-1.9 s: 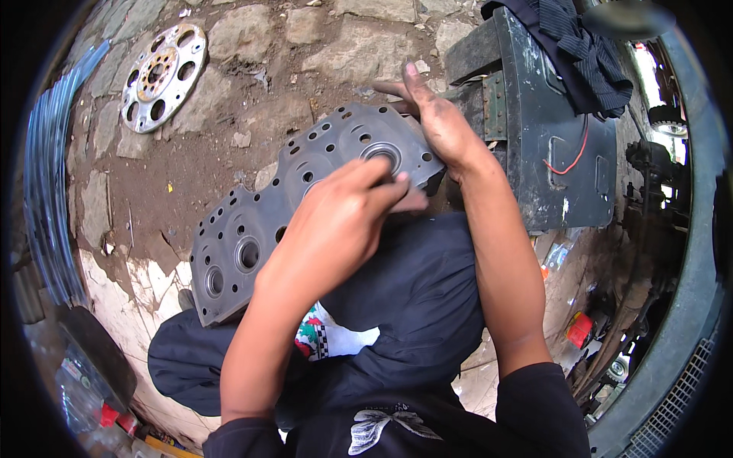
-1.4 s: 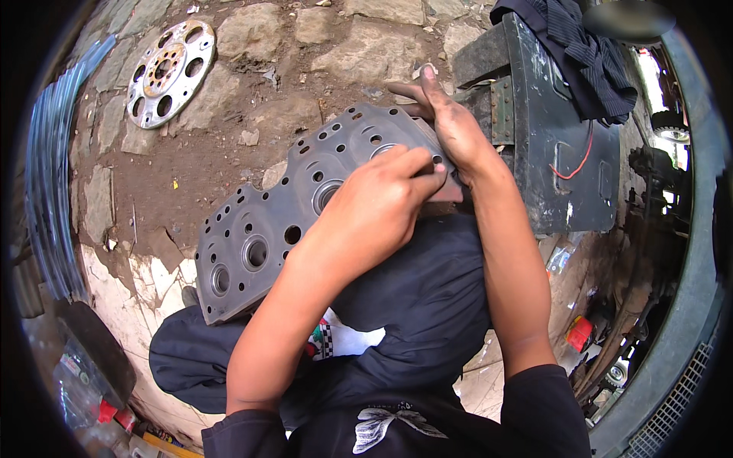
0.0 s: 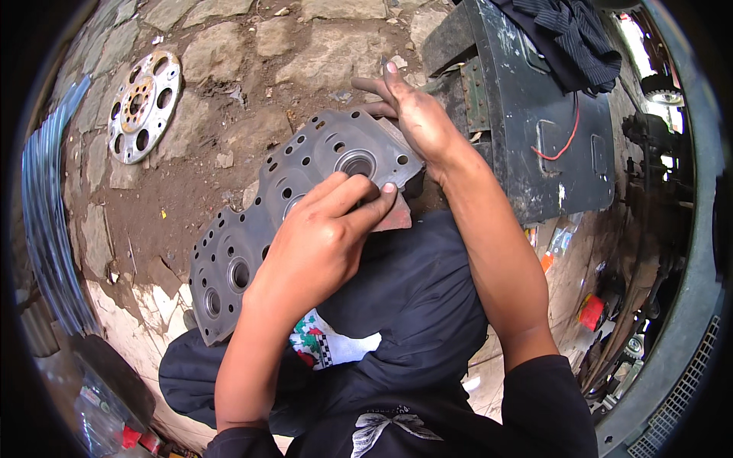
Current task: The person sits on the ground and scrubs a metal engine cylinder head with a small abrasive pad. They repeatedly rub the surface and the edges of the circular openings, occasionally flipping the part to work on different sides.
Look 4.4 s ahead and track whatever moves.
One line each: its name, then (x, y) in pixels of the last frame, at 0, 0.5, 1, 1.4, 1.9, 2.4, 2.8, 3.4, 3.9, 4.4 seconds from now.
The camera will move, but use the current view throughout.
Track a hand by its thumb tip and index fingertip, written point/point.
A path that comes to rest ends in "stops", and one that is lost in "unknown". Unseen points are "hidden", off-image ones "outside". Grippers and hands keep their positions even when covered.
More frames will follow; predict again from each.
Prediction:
small reddish-brown abrasive pad: (394, 214) (419, 188) (404, 206) (406, 201) (419, 186) (404, 200) (423, 183) (376, 217) (386, 214) (378, 213)
left hand: (368, 221)/(393, 190) (383, 205)/(402, 175) (374, 211)/(395, 180) (376, 213)/(391, 189) (385, 203)/(406, 172) (368, 207)/(402, 175) (381, 200)/(413, 168) (339, 227)/(379, 189) (351, 226)/(382, 189) (339, 234)/(371, 194)
right hand: (389, 59)/(355, 85) (402, 51)/(360, 76) (404, 51)/(359, 80) (398, 51)/(357, 82) (399, 50)/(356, 79) (396, 50)/(353, 80) (426, 30)/(377, 51) (393, 31)/(358, 55) (355, 35)/(345, 53) (361, 39)/(347, 60)

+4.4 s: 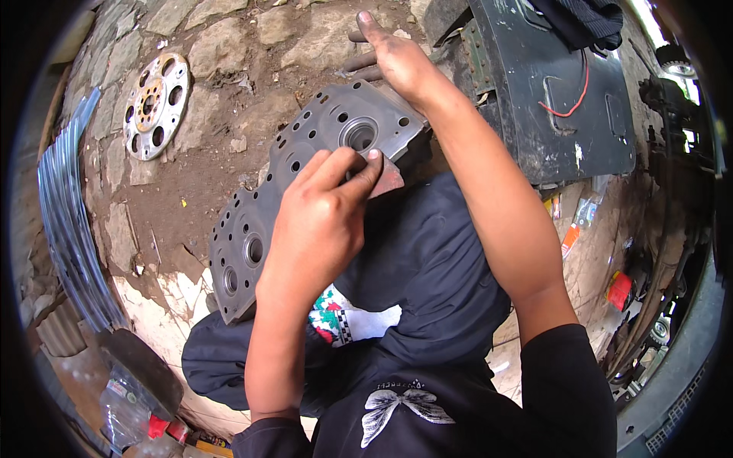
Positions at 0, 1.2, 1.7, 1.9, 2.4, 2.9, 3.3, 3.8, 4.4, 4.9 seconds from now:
small reddish-brown abrasive pad: (387, 179) (351, 217) (348, 224) (301, 251) (322, 259) (350, 226) (341, 222) (291, 208) (244, 181) (292, 161)
grey metal engine cylinder head: (307, 187) (307, 190) (303, 192) (307, 190) (308, 192) (306, 193) (306, 192) (303, 201) stops
left hand: (349, 201)/(379, 159) (320, 239)/(337, 196) (319, 248)/(338, 204) (283, 268)/(301, 228) (299, 273)/(315, 231) (320, 245)/(338, 206) (313, 246)/(335, 202) (278, 224)/(273, 195) (226, 196)/(236, 184) (237, 176)/(274, 179)
right hand: (358, 15)/(351, 38) (345, 29)/(334, 50) (353, 28)/(338, 56) (355, 24)/(335, 58) (356, 25)/(338, 57) (353, 29)/(337, 55) (353, 27)/(340, 53) (346, 46)/(360, 17) (258, 177)/(237, 155) (288, 182)/(285, 155)

